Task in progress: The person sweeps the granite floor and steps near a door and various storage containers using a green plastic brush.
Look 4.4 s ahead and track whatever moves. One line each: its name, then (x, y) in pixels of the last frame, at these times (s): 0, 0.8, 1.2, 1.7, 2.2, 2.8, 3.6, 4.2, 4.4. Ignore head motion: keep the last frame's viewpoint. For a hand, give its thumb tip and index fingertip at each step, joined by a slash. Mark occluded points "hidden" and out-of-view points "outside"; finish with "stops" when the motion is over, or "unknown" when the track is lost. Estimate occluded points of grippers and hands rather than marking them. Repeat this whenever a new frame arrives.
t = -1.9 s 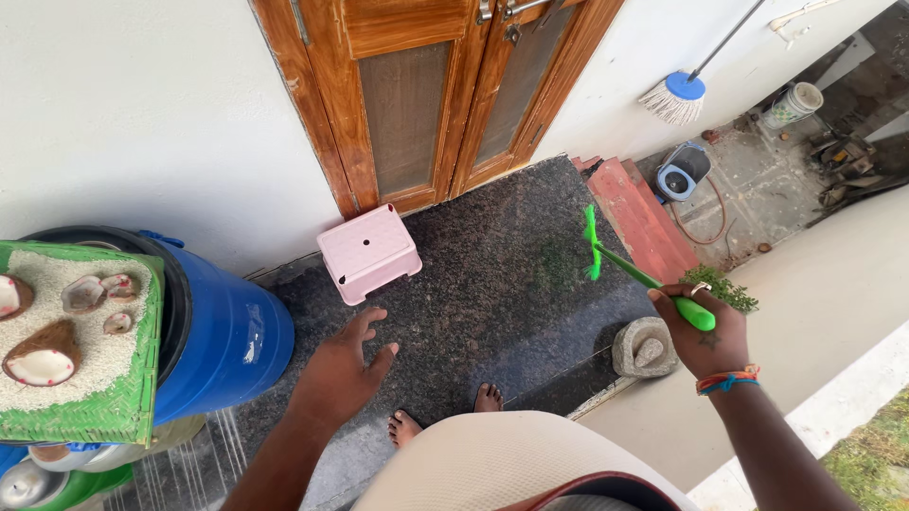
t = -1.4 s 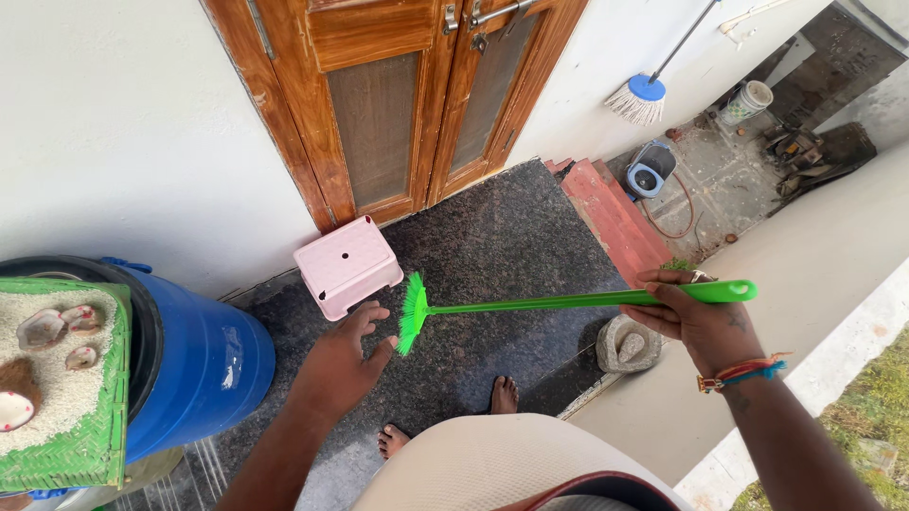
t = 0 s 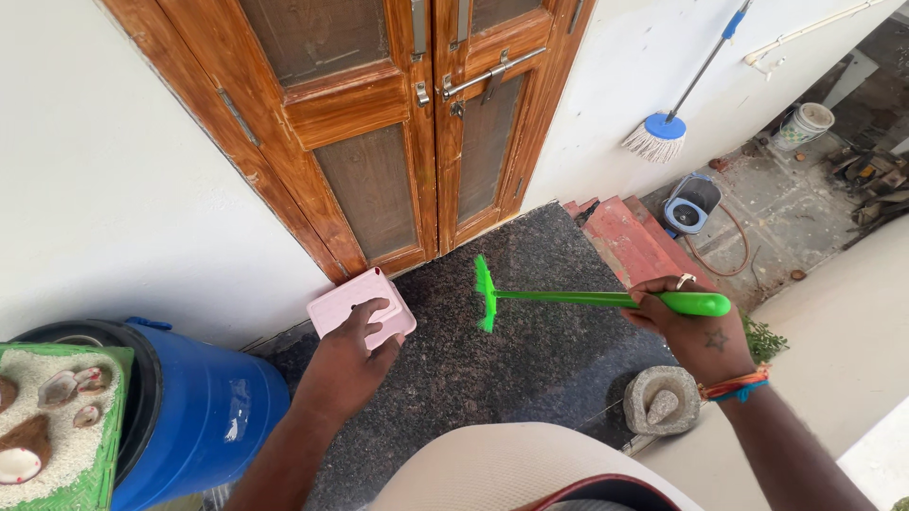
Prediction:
green long-handled plastic brush: (582, 298) (586, 336) (620, 303) (533, 344) (549, 361) (608, 304) (571, 311) (637, 259) (614, 261)
left hand: (398, 341)/(385, 305) (385, 361)/(369, 324) (372, 373)/(356, 333) (362, 381)/(344, 343) (347, 392)/(326, 355) (350, 393)/(327, 349) (384, 394)/(345, 349) (440, 392)/(397, 345) (452, 394)/(407, 347)
right hand: (643, 296)/(642, 293) (640, 339)/(634, 331) (638, 337)/(633, 323) (621, 310)/(610, 297) (608, 350)/(601, 344) (634, 310)/(631, 297) (638, 288)/(633, 287) (679, 262)/(673, 255) (667, 259)/(659, 251)

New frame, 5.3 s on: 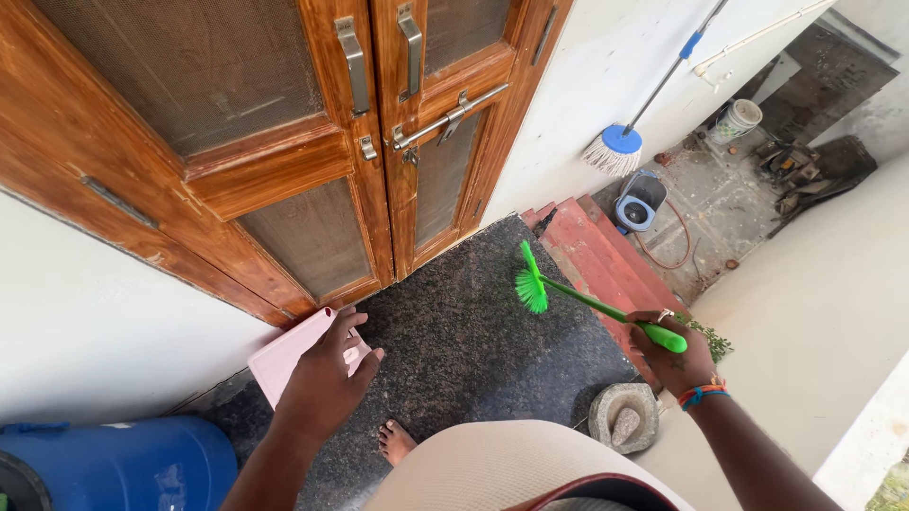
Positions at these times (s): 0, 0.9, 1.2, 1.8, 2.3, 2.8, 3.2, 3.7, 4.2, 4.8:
green long-handled plastic brush: (594, 304) (537, 279) (593, 265) (650, 226) (551, 276) (570, 278) (638, 252) (565, 281) (580, 298) (631, 268)
left hand: (379, 357)/(359, 319) (405, 320)/(379, 281) (427, 308)/(400, 270) (452, 270)/(419, 225) (500, 266)/(494, 251) (474, 243)/(470, 240) (411, 243)/(411, 274) (309, 231)/(310, 261) (266, 243)/(278, 263) (260, 231)/(327, 231)
right hand: (635, 333)/(632, 321) (624, 258)/(616, 259) (656, 260)/(647, 258) (684, 236)/(678, 237) (627, 265)/(616, 266) (623, 287)/(616, 286) (652, 286)/(653, 275) (658, 273)/(647, 271) (667, 294)/(657, 288) (657, 285)/(652, 282)

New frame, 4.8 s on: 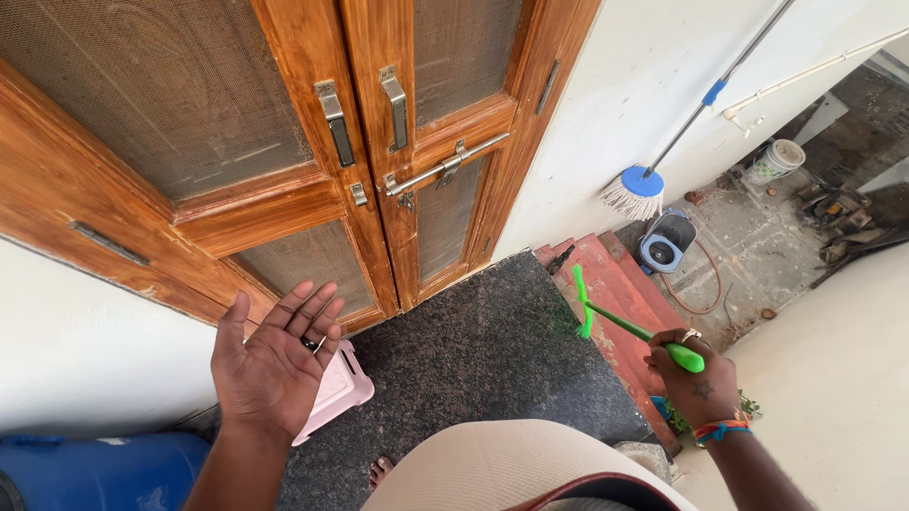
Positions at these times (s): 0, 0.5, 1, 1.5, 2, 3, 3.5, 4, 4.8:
green long-handled plastic brush: (631, 328) (527, 341) (583, 359) (630, 329) (532, 365) (631, 319) (561, 353) (608, 372) (601, 350)
left hand: (237, 295)/(309, 290) (242, 299)/(339, 282) (259, 312)/(342, 296) (328, 318)/(352, 319) (340, 305)/(359, 308) (389, 306)/(407, 316) (402, 283)/(420, 292) (408, 299)/(425, 307) (421, 295)/(437, 304)
right hand: (657, 349)/(654, 345) (627, 340)/(618, 348) (675, 371)/(667, 367) (666, 350)/(660, 345) (650, 355)/(634, 357) (658, 370)/(660, 365) (650, 358)/(640, 353) (688, 369)/(680, 363) (690, 346)/(676, 343)

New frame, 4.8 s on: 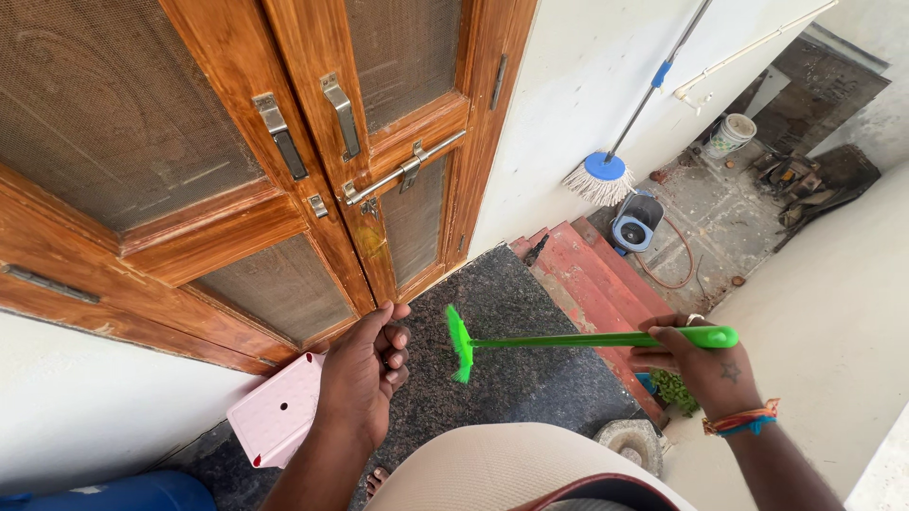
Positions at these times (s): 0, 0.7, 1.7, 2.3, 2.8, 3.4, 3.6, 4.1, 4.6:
green long-handled plastic brush: (575, 341) (604, 365) (514, 349) (608, 327) (588, 324) (542, 373) (581, 356) (628, 333) (598, 379)
left hand: (385, 308)/(402, 315) (381, 310)/(401, 317) (335, 312)/(351, 312) (324, 312)/(337, 312) (332, 313)/(344, 310) (326, 315)/(339, 312) (332, 316)/(349, 315) (395, 306)/(406, 305) (464, 296)/(474, 299)
right hand: (658, 327)/(645, 326) (671, 353)/(662, 347) (617, 341)/(603, 338) (634, 345)/(632, 337) (662, 315)/(650, 317) (621, 355)/(610, 354) (643, 342)/(636, 341) (661, 361)/(658, 356) (709, 383)/(697, 383)

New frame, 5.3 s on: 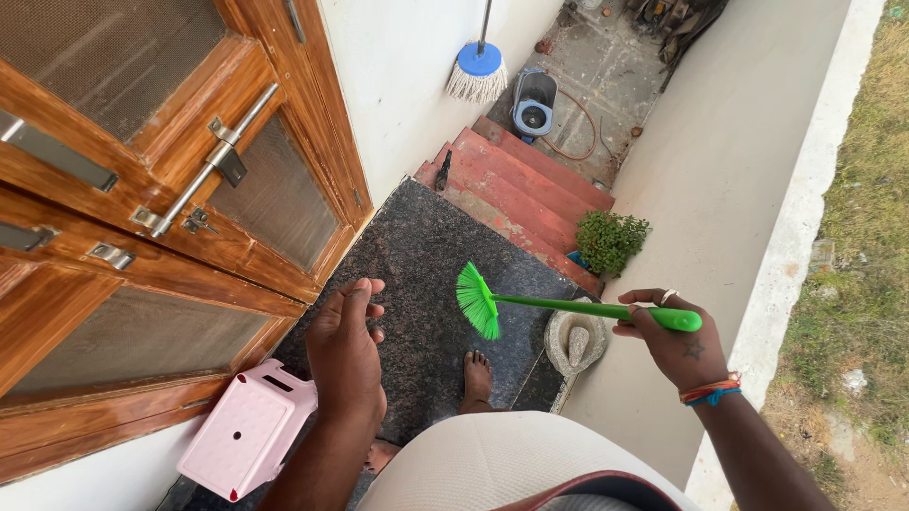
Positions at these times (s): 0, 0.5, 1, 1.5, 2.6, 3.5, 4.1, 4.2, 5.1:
green long-handled plastic brush: (565, 305) (583, 266) (449, 342) (460, 335) (306, 437) (405, 313) (314, 338) (273, 374) (472, 218)
left hand: (364, 288)/(381, 287) (333, 297)/(354, 295) (253, 352)/(276, 341) (135, 471)/(163, 453) outside outside outside outside outside
right hand: (636, 310)/(623, 304) (625, 291)/(621, 284) (542, 303)/(527, 302) (516, 285)/(509, 285) (365, 336)/(362, 345) (435, 289)/(443, 285) (441, 193)/(426, 212) (391, 236)/(379, 250) (582, 81)/(575, 117)

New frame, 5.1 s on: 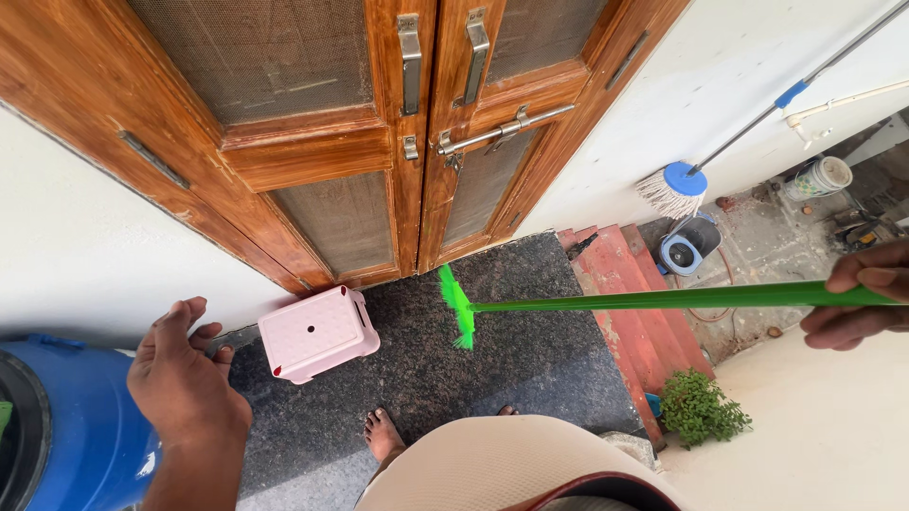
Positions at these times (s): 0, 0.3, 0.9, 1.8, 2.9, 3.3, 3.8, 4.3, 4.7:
green long-handled plastic brush: (660, 298) (514, 313) (498, 309) (598, 307) (384, 340) (340, 355) (362, 339) (422, 330) (494, 325)
small pink plastic stool: (317, 334) (317, 334) (317, 334) (317, 334) (258, 342) (194, 367) (195, 364) (216, 371) (216, 371)
left hand: (178, 309)/(195, 307) (171, 312)/(189, 310) (156, 328)/(170, 325) (190, 314)/(204, 314) (86, 376)/(104, 371) (60, 386)/(83, 382) (62, 388)/(82, 385) (100, 368)/(121, 366) (151, 347)/(167, 345)
right hand: (855, 260)/(825, 282) (702, 290)/(673, 294) (630, 295)/(616, 292) (664, 310)/(652, 309) (423, 354)/(415, 354) (387, 363)/(378, 369) (414, 341)/(405, 342) (478, 330)/(471, 328) (543, 339)/(535, 332)

